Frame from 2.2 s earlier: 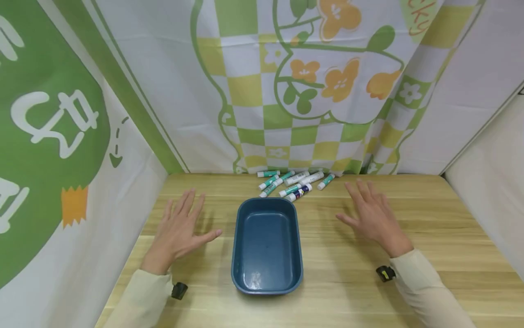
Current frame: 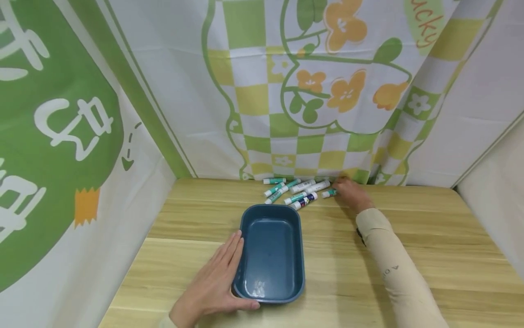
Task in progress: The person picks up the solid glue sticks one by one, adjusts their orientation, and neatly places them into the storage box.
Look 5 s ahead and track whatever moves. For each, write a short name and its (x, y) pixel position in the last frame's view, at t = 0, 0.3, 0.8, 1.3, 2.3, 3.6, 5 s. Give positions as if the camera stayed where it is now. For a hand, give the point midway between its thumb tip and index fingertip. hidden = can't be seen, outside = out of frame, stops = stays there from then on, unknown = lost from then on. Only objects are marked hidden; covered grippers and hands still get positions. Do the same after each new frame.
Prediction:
green and white glue stick: (331, 193) (334, 194) (329, 193) (304, 201) (267, 220) stops
right hand: (326, 192) (329, 193) (325, 197) (305, 203) (270, 216) (270, 215) (304, 197)

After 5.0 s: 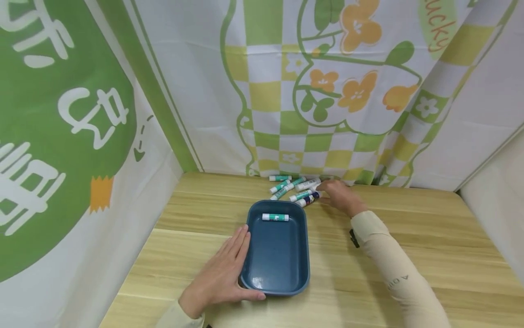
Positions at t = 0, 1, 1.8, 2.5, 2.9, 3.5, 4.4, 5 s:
dark purple glue stick: (308, 200) (312, 199) (318, 194) (302, 196) (285, 209) (273, 222) stops
right hand: (309, 195) (312, 200) (319, 194) (304, 197) (290, 211) (278, 223) (280, 222) (289, 200)

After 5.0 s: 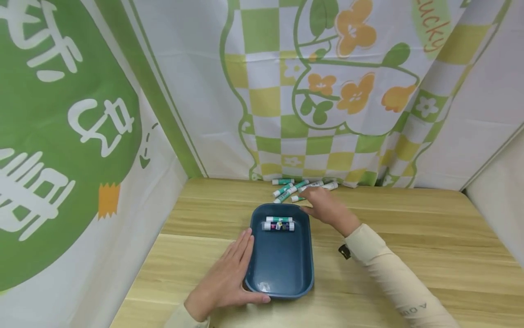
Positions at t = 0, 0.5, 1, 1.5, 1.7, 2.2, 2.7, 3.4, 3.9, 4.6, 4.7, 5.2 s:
green and white glue stick: (300, 197) (300, 197) (302, 197) (301, 197) (301, 197) (301, 197) (302, 189) (294, 194) (281, 221) (279, 233) stops
right hand: (291, 203) (303, 198) (302, 196) (301, 195) (302, 194) (302, 194) (303, 192) (296, 196) (286, 220) (283, 232) stops

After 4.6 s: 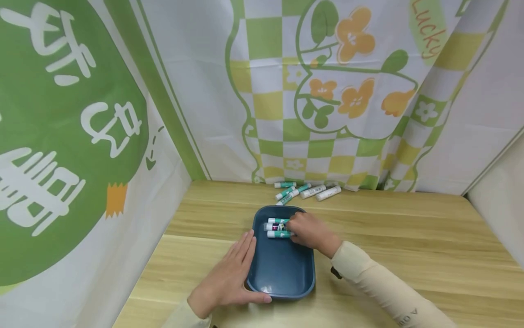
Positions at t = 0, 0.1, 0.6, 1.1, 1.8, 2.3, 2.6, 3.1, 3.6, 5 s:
green and white glue stick: (287, 198) (287, 198) (287, 198) (287, 198) (287, 198) (283, 199) (282, 199) (282, 199) (285, 193) (278, 239)
right hand: (285, 234) (284, 233) (284, 232) (287, 211) (288, 197) (283, 198) (280, 199) (281, 200) (287, 195) (282, 239)

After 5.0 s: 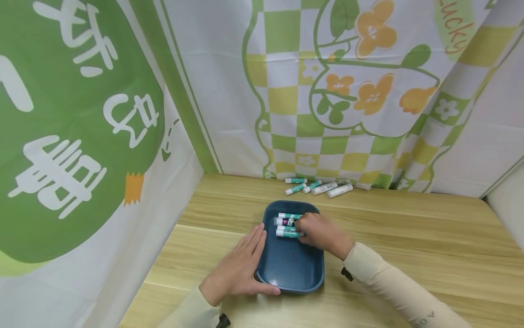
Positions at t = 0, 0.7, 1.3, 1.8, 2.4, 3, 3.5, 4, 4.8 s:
right hand: (292, 234) (293, 235) (311, 207) (339, 195) (341, 190) (338, 189) (341, 197) (344, 200) (333, 197)

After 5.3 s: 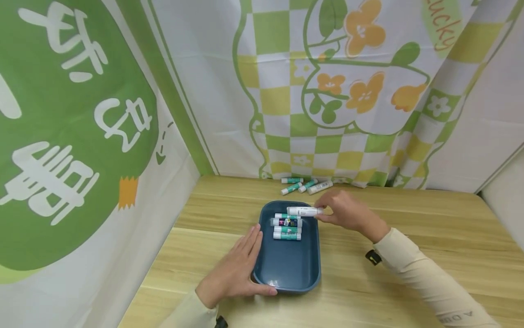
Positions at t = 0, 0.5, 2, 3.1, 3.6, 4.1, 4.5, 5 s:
white glue stick: (305, 211) (289, 234) (287, 243) stops
right hand: (307, 212) (290, 232) (297, 215) (321, 186) (321, 188) (323, 192) stops

